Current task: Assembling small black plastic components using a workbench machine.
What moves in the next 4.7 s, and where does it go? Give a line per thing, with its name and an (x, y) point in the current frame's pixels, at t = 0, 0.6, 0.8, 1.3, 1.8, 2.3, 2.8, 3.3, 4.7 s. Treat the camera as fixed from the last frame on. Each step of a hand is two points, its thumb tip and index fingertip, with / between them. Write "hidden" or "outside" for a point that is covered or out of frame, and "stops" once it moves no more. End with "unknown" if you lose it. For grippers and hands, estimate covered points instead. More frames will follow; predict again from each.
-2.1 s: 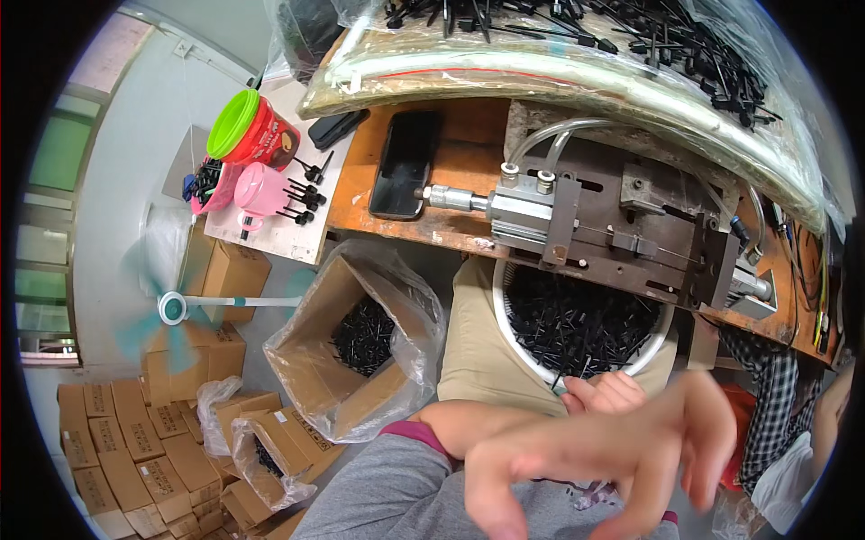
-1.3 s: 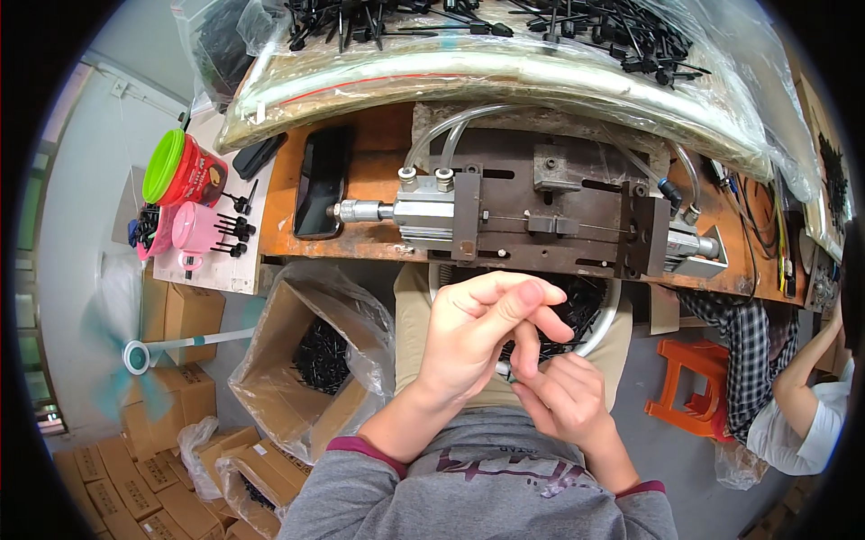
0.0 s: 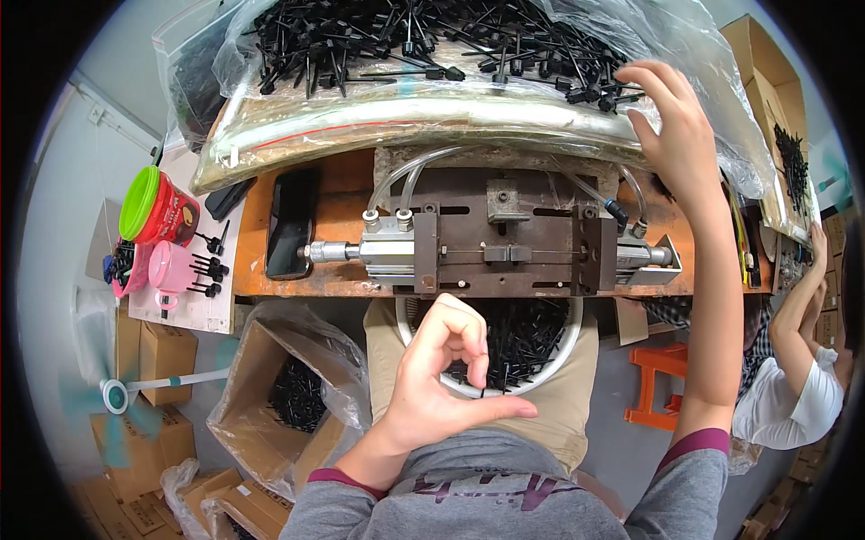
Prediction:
bunch of black plastic stems: (592, 92) (579, 80) (576, 83) (584, 70) (539, 307) (579, 336) (577, 347) (557, 344) (525, 285)
black plastic stem: hidden hidden hidden hidden (513, 339) (507, 250) (507, 245) (507, 273) hidden
black plastic stem: hidden hidden hidden hidden hidden hidden hidden (545, 362) (502, 312)
left hand: (533, 405)/(474, 357) (508, 378)/(514, 370) (508, 373)/(515, 354) (523, 411)/(486, 354) (510, 356)/(515, 309) (508, 321)/(511, 301) (508, 315)/(508, 295) (538, 379)/(549, 342) (500, 368)/(503, 343)
right hand: (638, 107)/(627, 78) (601, 79)/(587, 60) (594, 80)/(582, 64) (586, 70)/(584, 52) (542, 325)/(536, 297) (567, 314)/(578, 296) (567, 324)/(577, 310) (558, 331)/(561, 307) (525, 328)/(530, 309)

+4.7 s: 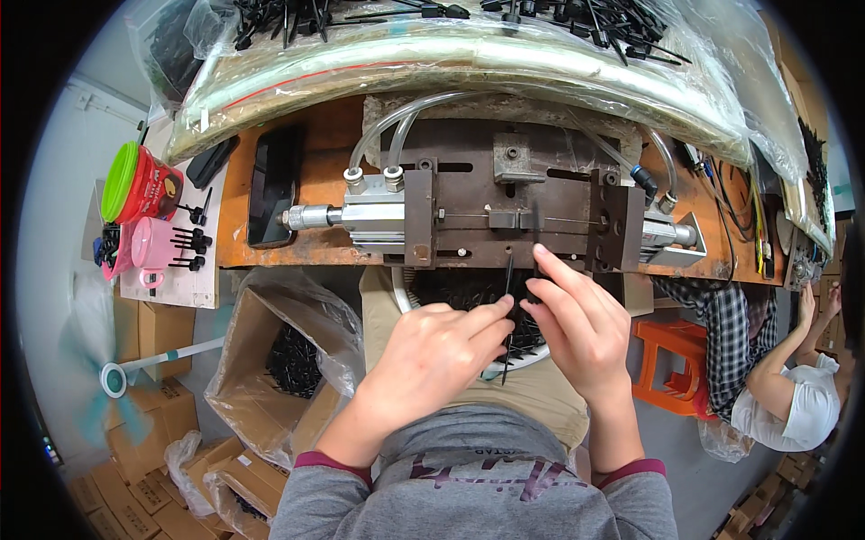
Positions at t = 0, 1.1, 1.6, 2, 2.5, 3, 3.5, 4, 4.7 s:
bunch of black plastic stems: (535, 256) (524, 224) hidden hidden hidden hidden hidden hidden hidden
left hand: (503, 349)/(507, 322) outside outside outside outside (466, 508)/(510, 484) (485, 275)/(532, 289) (475, 290)/(494, 334) (533, 396)/(505, 348)
right hand: (534, 305)/(541, 285) (522, 301)/(525, 290) (495, 364)/(492, 353) (499, 360)/(497, 352) (497, 371)/(492, 350) (488, 373)/(489, 352) (494, 366)/(488, 354) (513, 359)/(522, 339) (671, 60)/(657, 37)

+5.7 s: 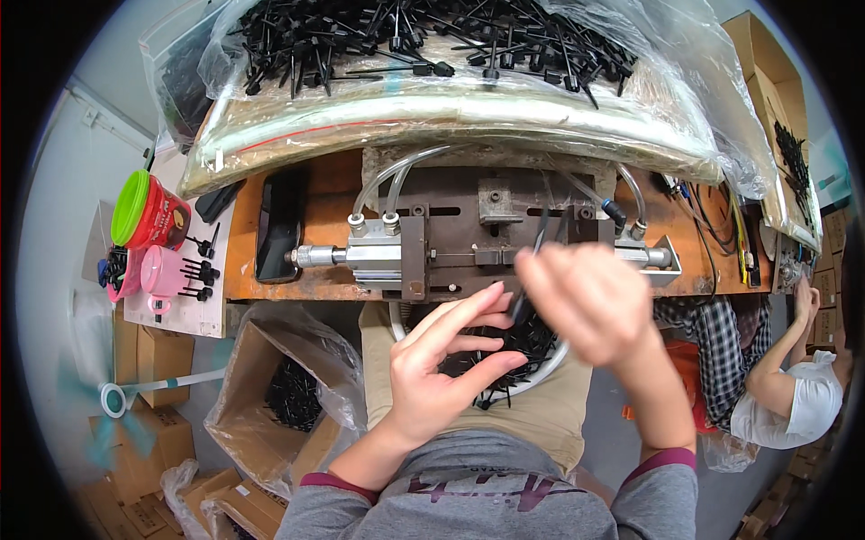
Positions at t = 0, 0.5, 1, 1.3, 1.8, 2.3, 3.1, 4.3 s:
black plastic stem: (530, 270) (501, 252) (501, 246) (502, 246) hidden hidden hidden hidden
black plastic stem: hidden (584, 282) (584, 289) (540, 288) (505, 252) (503, 245) hidden hidden
black plastic stem: hidden hidden hidden hidden (459, 284) (468, 321) (529, 374) hidden
left hand: (511, 353)/(498, 293) (504, 330)/(502, 308) (501, 318)/(503, 299) (502, 317)/(504, 299) (469, 346)/(462, 321) (460, 384)/(454, 353) (512, 419)/(517, 393) unknown
right hand: (549, 287)/(539, 251) (549, 312)/(565, 279) (543, 340)/(556, 312) (534, 344)/(536, 321) (513, 330)/(512, 310) (516, 320)/(510, 302) (545, 336)/(530, 318) (614, 314)/(595, 319)

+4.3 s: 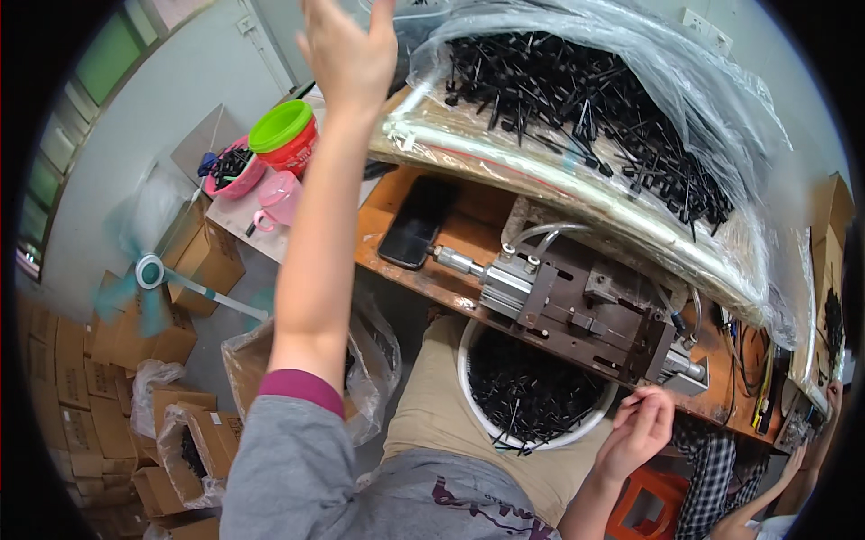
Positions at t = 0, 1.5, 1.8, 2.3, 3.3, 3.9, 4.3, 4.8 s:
left hand: (398, 8)/outside (476, 137)/(469, 131) outside (339, 70)/(340, 50) (289, 225)/(284, 224) (546, 440)/(571, 408) (542, 459)/(556, 440) (539, 458)/(553, 439)
right hand: (651, 396)/(636, 396) (586, 413)/(579, 409) (592, 425)/(586, 422) (592, 425)/(587, 420) (577, 431)/(575, 425) (606, 401)/(592, 400) (616, 394)/(596, 399) (614, 399)/(597, 400)

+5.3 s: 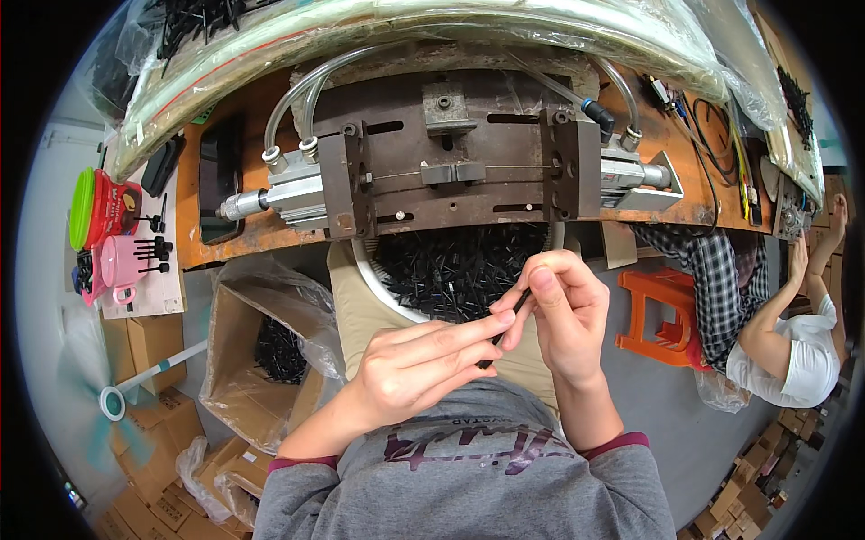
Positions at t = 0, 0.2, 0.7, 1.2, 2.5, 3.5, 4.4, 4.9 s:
black plastic stem: (506, 324) (507, 323) (506, 326) (508, 305) (453, 155) hidden hidden hidden
right hand: (543, 273)/(519, 280) (543, 272)/(519, 279) (544, 275)/(520, 280) (515, 288)/(501, 302) (501, 348)/(485, 330) (490, 343)/(476, 334) (503, 341)/(504, 338) (518, 303)/(524, 298)

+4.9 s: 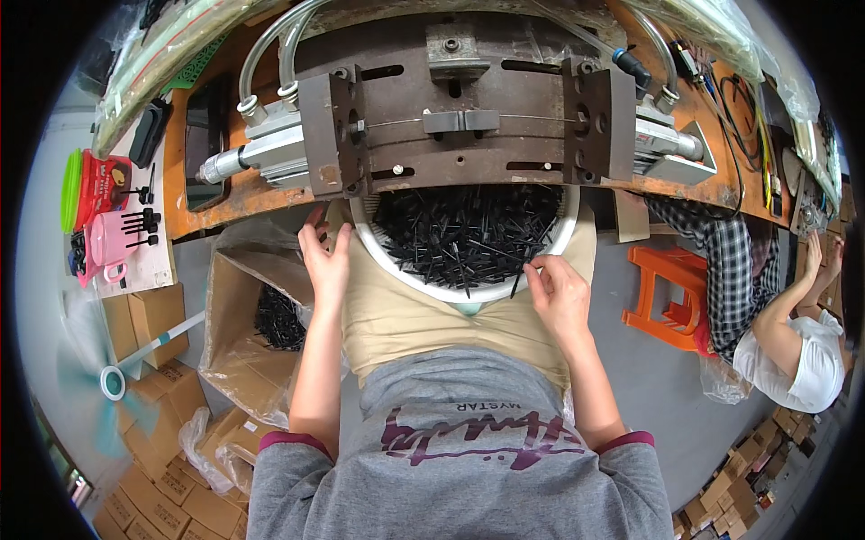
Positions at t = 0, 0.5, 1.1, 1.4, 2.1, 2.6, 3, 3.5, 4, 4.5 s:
left hand: (347, 228)/(321, 211) (361, 222)/(353, 220) (386, 269)/(385, 237) (399, 285)/(409, 256) (411, 293)/(418, 272) (418, 299)/(426, 280) (423, 297)/(430, 276) (423, 288)/(434, 267) stops
right hand: (528, 273)/(535, 268) (511, 287)/(514, 282) outside outside/(391, 506) (628, 155)/(600, 114) unknown

